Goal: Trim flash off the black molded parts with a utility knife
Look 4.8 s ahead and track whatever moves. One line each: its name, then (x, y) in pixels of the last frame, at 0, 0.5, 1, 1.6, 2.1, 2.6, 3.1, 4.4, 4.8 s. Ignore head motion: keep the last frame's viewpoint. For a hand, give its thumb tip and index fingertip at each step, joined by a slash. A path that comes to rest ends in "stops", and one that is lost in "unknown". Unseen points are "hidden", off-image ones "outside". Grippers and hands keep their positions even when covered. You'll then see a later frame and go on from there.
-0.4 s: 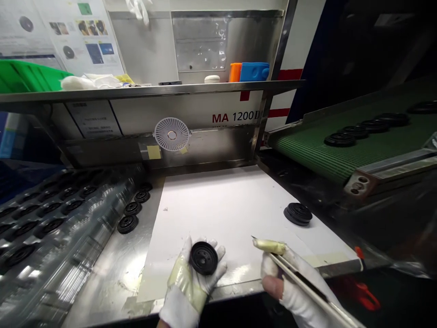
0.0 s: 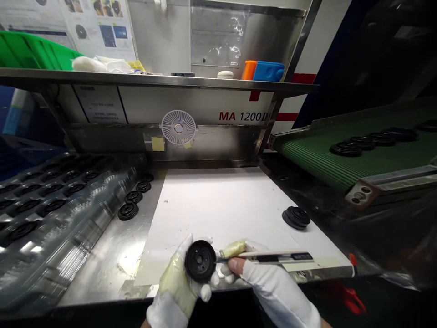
black round molded part: (200, 261) (203, 266) (205, 267) (206, 265) (207, 262) (207, 259) (207, 263) (201, 253) (205, 253)
slim utility knife: (266, 258) (255, 255) (253, 254) (254, 252) (258, 253) (259, 259) (260, 264) (263, 268) (258, 276)
left hand: (193, 237)/(212, 241) (197, 238)/(220, 271) (199, 236)/(225, 266) (201, 236)/(225, 270) (199, 235)/(224, 255) (209, 259)/(207, 243) (207, 263)/(207, 250) (207, 245)/(206, 240) (210, 242)/(217, 246)
right hand: (230, 257)/(224, 272) (221, 252)/(221, 274) (221, 252)/(223, 278) (224, 250)/(224, 277) (227, 247)/(227, 268) (232, 247)/(235, 262) (222, 253)/(224, 266) (236, 253)/(237, 260) (225, 261)/(226, 265)

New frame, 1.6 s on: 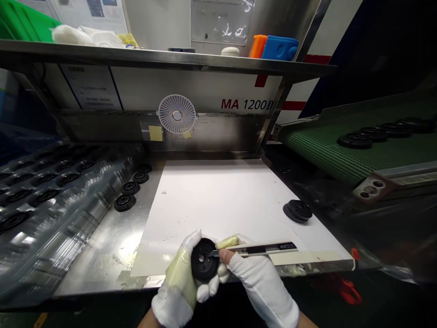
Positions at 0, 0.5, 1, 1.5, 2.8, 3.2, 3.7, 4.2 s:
black round molded part: (204, 260) (206, 257) (205, 253) (206, 258) (199, 247) (203, 247) (198, 229) (192, 220)
slim utility knife: (255, 249) (260, 250) (261, 257) (262, 262) (265, 266) (260, 274) (350, 215) (322, 152)
left hand: (199, 230)/(224, 265) (197, 229)/(224, 250) (208, 253)/(205, 237) (205, 259)/(205, 244) (205, 239)/(204, 234) (209, 236)/(217, 240) (184, 219)/(190, 210) (181, 216)/(181, 204)
right hand: (224, 246)/(223, 272) (227, 243)/(227, 264) (232, 243)/(235, 258) (222, 249)/(223, 262) (236, 250)/(238, 256) (225, 257)/(225, 261) (302, 182)/(298, 172) (312, 149)/(317, 144)

